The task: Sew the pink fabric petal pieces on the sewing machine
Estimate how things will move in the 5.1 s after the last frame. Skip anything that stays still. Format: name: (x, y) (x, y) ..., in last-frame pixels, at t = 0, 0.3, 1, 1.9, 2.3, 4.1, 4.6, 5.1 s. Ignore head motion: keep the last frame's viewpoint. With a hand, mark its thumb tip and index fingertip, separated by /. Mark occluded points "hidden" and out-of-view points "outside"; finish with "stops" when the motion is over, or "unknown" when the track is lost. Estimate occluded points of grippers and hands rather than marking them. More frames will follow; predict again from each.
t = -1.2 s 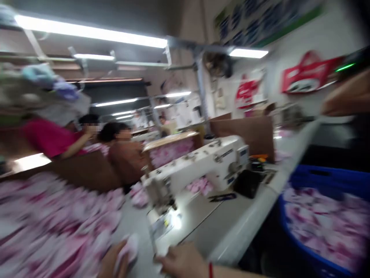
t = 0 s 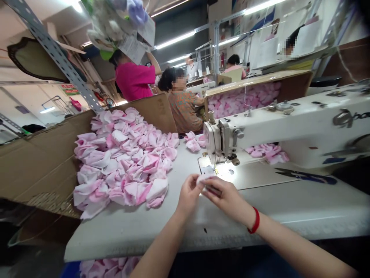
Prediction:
pink and white fabric petal: (203, 181) (204, 187) (205, 191) (213, 194) (214, 192) (206, 184) (208, 185) (210, 187)
metal tweezers: (213, 182) (220, 179) (213, 180) (221, 206) stops
left hand: (202, 181)/(203, 181) (199, 180)/(197, 181) (197, 194)/(198, 193) (209, 185)/(212, 188) (210, 183)/(212, 184) unknown
right hand: (207, 192)/(205, 187) (211, 188)/(210, 177) (218, 187)/(216, 184) (227, 212)/(211, 196) (225, 207)/(214, 198) (217, 205)/(214, 196) unknown

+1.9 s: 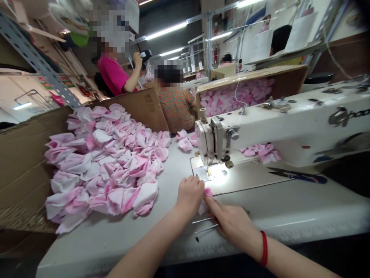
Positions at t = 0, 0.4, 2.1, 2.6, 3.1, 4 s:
pink and white fabric petal: (205, 198) (207, 195) (198, 187) (200, 188) (202, 190) (209, 183)
right hand: (220, 216)/(203, 200) (217, 211)/(206, 202) (209, 210)/(206, 200) unknown

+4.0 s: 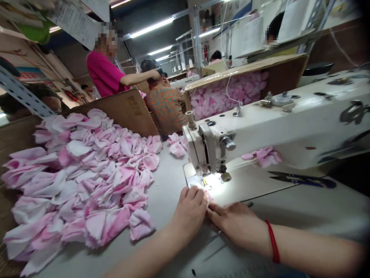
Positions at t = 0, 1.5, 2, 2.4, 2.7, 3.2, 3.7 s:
pink and white fabric petal: (205, 197) (205, 194) (206, 194) (207, 190) stops
metal tweezers: (215, 243) hidden (215, 184) hidden hidden hidden hidden
left hand: (207, 206)/(208, 198) (206, 201)/(212, 196) (205, 198)/(212, 193) (204, 192)/(210, 185) (204, 192)/(210, 190) (203, 198)/(210, 189) (202, 197)/(207, 193)

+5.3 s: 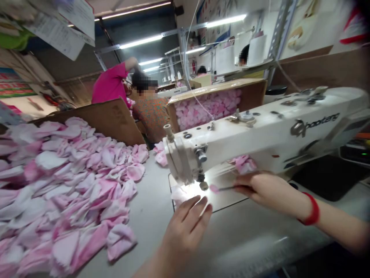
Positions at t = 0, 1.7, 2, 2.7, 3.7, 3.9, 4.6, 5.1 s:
left hand: (203, 222)/(211, 211) (183, 197)/(187, 196) (182, 196)/(188, 196) (193, 199)/(187, 196) (185, 197)/(192, 198) (181, 199)/(191, 198) (183, 197)/(192, 197) (187, 197)/(193, 196)

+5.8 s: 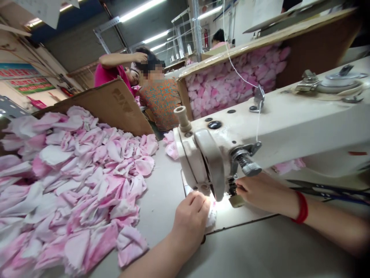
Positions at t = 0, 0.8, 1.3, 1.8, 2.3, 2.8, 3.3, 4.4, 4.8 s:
pink and white fabric petal: (211, 212) (211, 204) (210, 201) (208, 204) (208, 202) stops
left hand: (208, 206)/(220, 200) (204, 206)/(211, 203) (203, 206)/(209, 203) (208, 203)/(213, 200) (206, 203)/(212, 199) (201, 204)/(208, 201) (206, 205)/(214, 201) (206, 205)/(213, 200) (202, 202)/(208, 202)
right hand: (235, 186)/(242, 197) (233, 192)/(238, 198) (231, 191)/(238, 200) (231, 190)/(237, 196) (232, 190)/(238, 198) (233, 184)/(239, 196) (229, 201)/(235, 207) (232, 193)/(236, 199) (233, 187)/(238, 195)

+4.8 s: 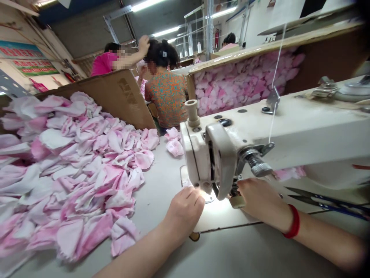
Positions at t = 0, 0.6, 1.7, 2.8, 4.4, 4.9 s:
pink and white fabric petal: (205, 198) (206, 200) (203, 197) (193, 190) (206, 205) (206, 201)
left hand: (200, 199)/(206, 200) (201, 202)/(209, 200) (202, 200)/(205, 205) (200, 214)/(210, 203) (200, 200)/(205, 199) (203, 199)/(204, 204)
right hand: (232, 189)/(236, 197) (222, 207)/(228, 211) (230, 189)/(239, 200) (278, 165)/(272, 165) unknown

